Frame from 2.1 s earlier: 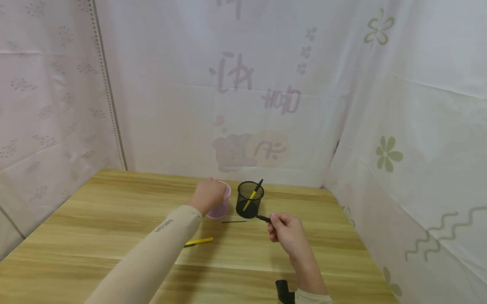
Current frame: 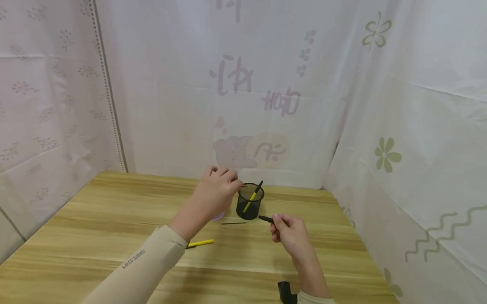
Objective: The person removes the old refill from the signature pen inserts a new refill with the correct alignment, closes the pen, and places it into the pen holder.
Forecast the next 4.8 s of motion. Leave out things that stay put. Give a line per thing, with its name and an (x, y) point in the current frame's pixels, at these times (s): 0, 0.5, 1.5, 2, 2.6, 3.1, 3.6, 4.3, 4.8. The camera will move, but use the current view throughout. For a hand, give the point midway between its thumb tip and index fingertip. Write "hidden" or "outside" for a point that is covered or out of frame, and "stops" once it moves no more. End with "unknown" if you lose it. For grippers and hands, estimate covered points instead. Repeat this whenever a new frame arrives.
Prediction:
thin pen refill: (236, 188) (244, 216) (245, 221) stops
black pen grip section: (267, 219) (265, 219) (261, 222) (257, 225) stops
yellow pen barrel: (199, 243) (199, 243) (199, 243) (199, 243) (199, 243) (203, 241) (205, 240) (217, 229) (222, 221)
left hand: (248, 187) (250, 218) (255, 222) (261, 226) (263, 228) (233, 221) (211, 242) (223, 232) (228, 224)
right hand: (280, 219) (279, 219) (275, 220) (270, 223) stops

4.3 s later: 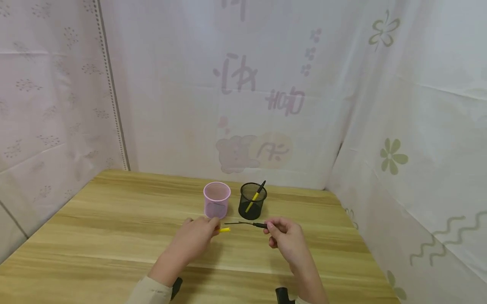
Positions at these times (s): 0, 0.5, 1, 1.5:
yellow pen barrel: (221, 231) (227, 223) (231, 222) (231, 219)
left hand: (226, 232) (231, 225) (235, 222) (234, 219)

